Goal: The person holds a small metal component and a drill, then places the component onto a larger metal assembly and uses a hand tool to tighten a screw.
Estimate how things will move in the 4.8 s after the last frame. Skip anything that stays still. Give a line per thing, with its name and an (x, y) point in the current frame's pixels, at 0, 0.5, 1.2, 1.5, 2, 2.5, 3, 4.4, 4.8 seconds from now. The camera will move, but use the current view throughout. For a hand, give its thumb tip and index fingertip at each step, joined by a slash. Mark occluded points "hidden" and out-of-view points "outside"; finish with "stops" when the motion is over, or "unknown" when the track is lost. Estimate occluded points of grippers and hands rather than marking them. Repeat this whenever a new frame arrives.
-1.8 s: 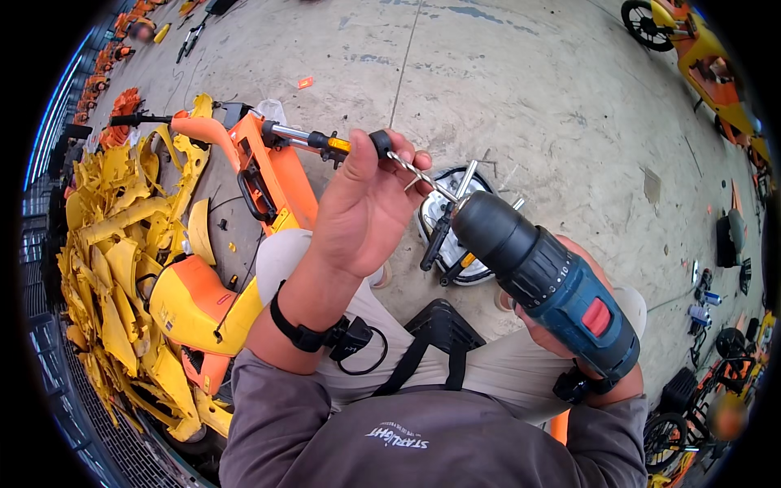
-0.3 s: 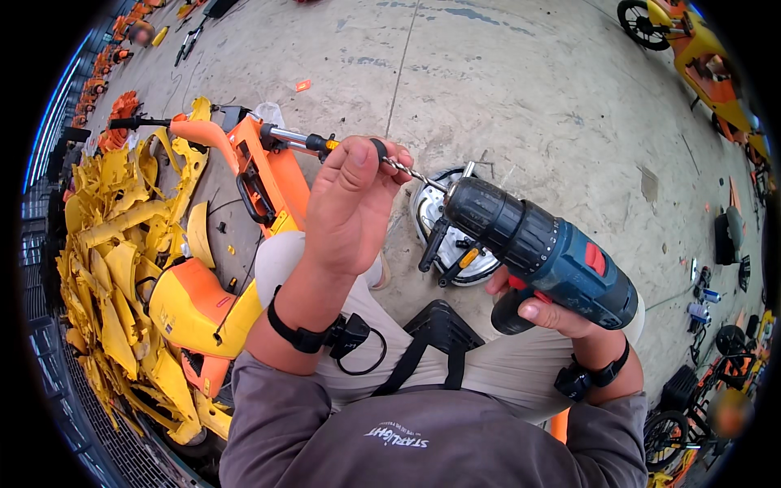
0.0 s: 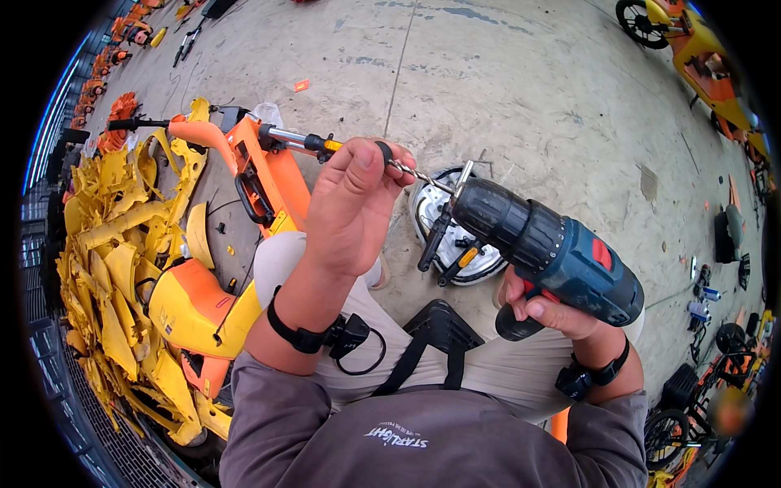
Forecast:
blue and black cordless drill: (552, 246) (552, 252) (550, 251) (549, 253) (546, 254) (546, 259) (544, 248) (538, 246) (536, 243)
small round black component: (383, 152) (399, 161) (404, 169) (402, 170) (417, 189) (417, 201) (422, 198) stops
left hand: (361, 151)/(385, 157) (369, 160)/(400, 168) (375, 168)/(410, 170) (371, 173)/(410, 168) (404, 211)/(426, 185) (410, 228)/(425, 191) (414, 228)/(429, 192) (422, 241)/(429, 197) (424, 237)/(429, 198)
right hand: (529, 311)/(515, 280) (523, 309)/(516, 288) (521, 308)/(511, 283) (520, 305)/(512, 289) (526, 315)/(512, 295) (526, 317)/(519, 312) (533, 307)/(505, 280) (536, 307)/(502, 298) (537, 299)/(490, 259)

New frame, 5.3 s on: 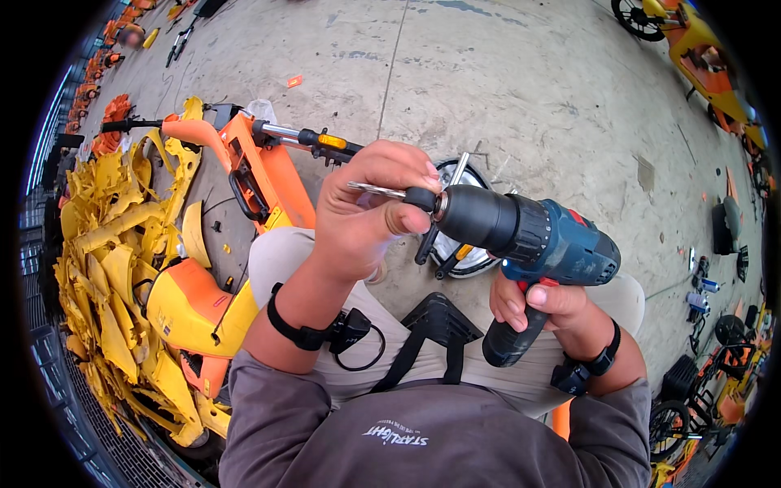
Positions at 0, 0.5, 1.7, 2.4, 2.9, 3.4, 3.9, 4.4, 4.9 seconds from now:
blue and black cordless drill: (537, 237) (549, 241) (518, 252) (549, 242) (549, 242) (547, 243) (543, 246) (537, 255) (539, 258)
small round black component: (420, 199) (428, 189) hidden (435, 168) (435, 166) (432, 168) (425, 176) (418, 186) (415, 189)
left hand: (423, 238)/(422, 191) (427, 233)/(433, 186) (417, 177)/(461, 169) (455, 215)/(460, 155) (464, 234)/(462, 147) (463, 230)/(461, 146) (463, 237)/(465, 146) (450, 238)/(459, 134) (419, 206)/(475, 168)
right hand: (537, 295)/(497, 274) (538, 300)/(500, 273) (494, 305)/(484, 281) (516, 293)/(501, 269) (520, 292)/(505, 277) (518, 294)/(501, 275) (512, 297)/(498, 272) (501, 306)/(495, 284) (505, 313)/(488, 284)

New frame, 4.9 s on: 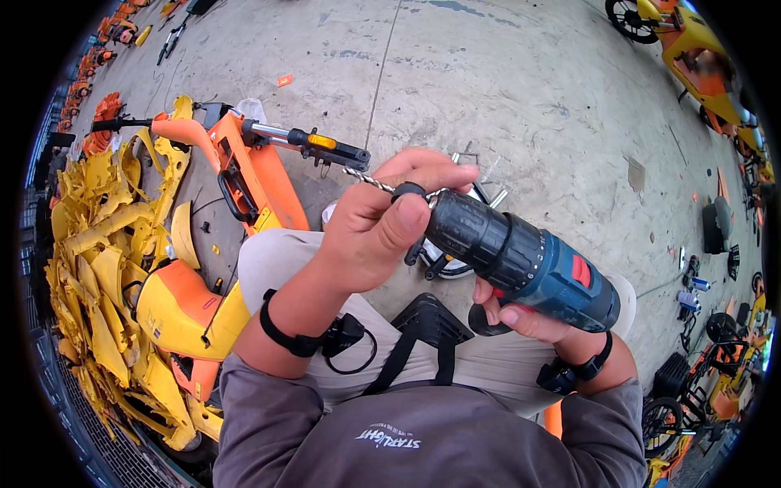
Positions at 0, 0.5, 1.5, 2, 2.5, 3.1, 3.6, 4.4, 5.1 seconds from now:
blue and black cordless drill: (532, 261) (557, 244) (537, 264) (534, 264) (534, 262) (528, 269) (530, 264) stops
small round black component: (409, 193) (403, 187) (393, 179) (396, 183) stops
left hand: (414, 211)/(469, 170) (267, 129)/(334, 97) (410, 189)/(425, 127) (410, 194)/(429, 136) stops
right hand: (499, 317)/(481, 287) (537, 309)/(506, 251) (497, 288)/(496, 242) (489, 302)/(495, 239) stops

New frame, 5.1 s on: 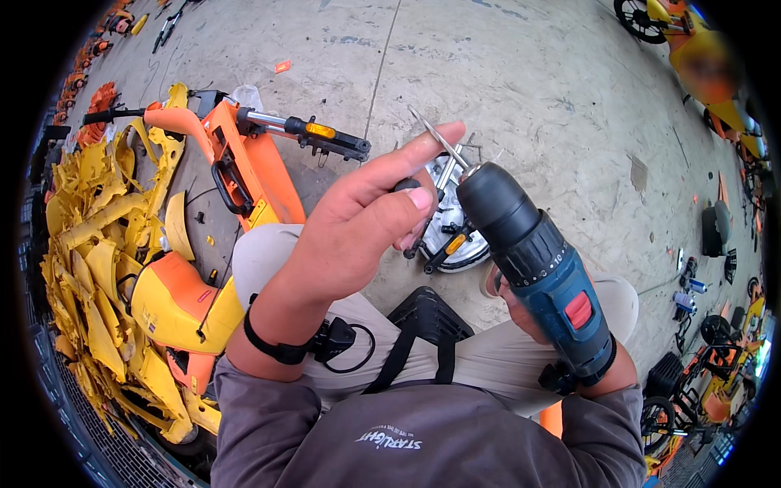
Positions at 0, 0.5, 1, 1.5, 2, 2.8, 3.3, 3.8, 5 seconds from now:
blue and black cordless drill: (542, 264) (532, 277) (534, 275) (533, 276) (525, 284) (524, 284) (528, 281) (529, 281) (579, 258)
left hand: (427, 202)/(445, 134) (428, 199)/(455, 141) (429, 203)/(444, 138) (428, 205)/(444, 138) (429, 205)/(441, 138) (427, 201)/(446, 200) (429, 203)/(448, 203) (426, 206)/(440, 203) (433, 214)/(454, 137)
right hand: (495, 301)/(505, 238) (492, 290)/(495, 252) (498, 289)/(495, 267) (498, 292)/(497, 266) (504, 293)/(497, 245) (499, 294)/(495, 267) (503, 290)/(499, 254) (498, 293)/(495, 271) (519, 295)/(519, 243)

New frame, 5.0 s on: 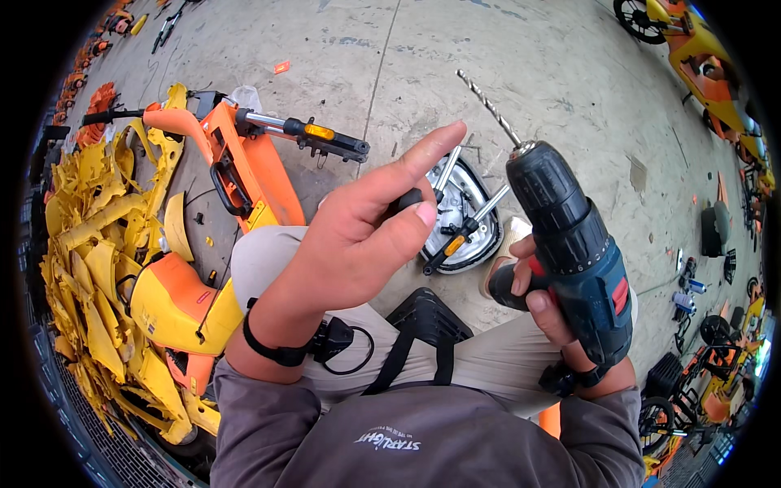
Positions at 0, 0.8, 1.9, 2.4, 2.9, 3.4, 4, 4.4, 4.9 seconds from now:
blue and black cordless drill: (577, 261) (535, 277) (529, 275) stops
left hand: (430, 217)/(452, 140) (426, 208)/(450, 156) (424, 209)/(439, 133) (424, 207)/(443, 199) (424, 207)/(451, 178) (423, 206)/(449, 153) (422, 208)/(450, 167) (424, 206)/(450, 163) (424, 206)/(449, 147)
right hand: (518, 298)/(518, 246) (507, 285)/(511, 265) (510, 281)/(510, 263) (505, 288)/(508, 254) (503, 284)/(508, 256) (507, 279)/(512, 260) (509, 278)/(514, 257) (506, 288)/(510, 260) (509, 279)/(514, 258)

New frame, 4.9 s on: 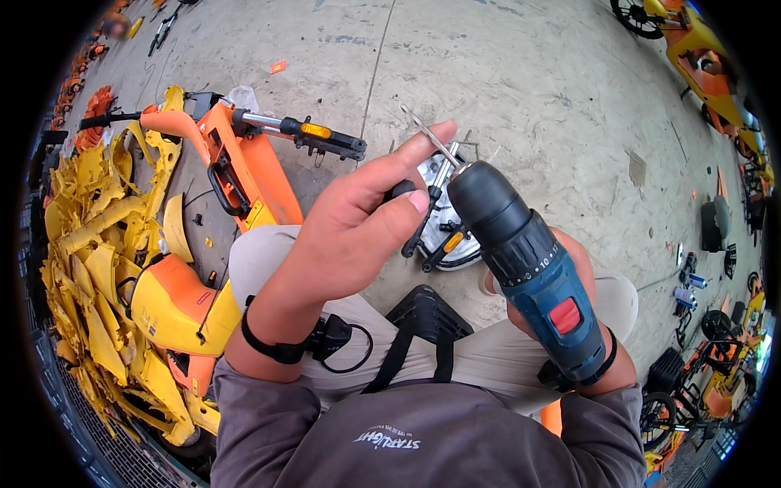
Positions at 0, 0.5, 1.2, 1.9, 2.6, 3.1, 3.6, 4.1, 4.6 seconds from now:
left hand: (420, 202)/(444, 143) (416, 204)/(441, 147) (418, 204)/(446, 151) (416, 203)/(443, 158) (416, 202)/(443, 163) (416, 201)/(433, 150) (418, 201)/(435, 129) (420, 200)/(439, 131) unknown

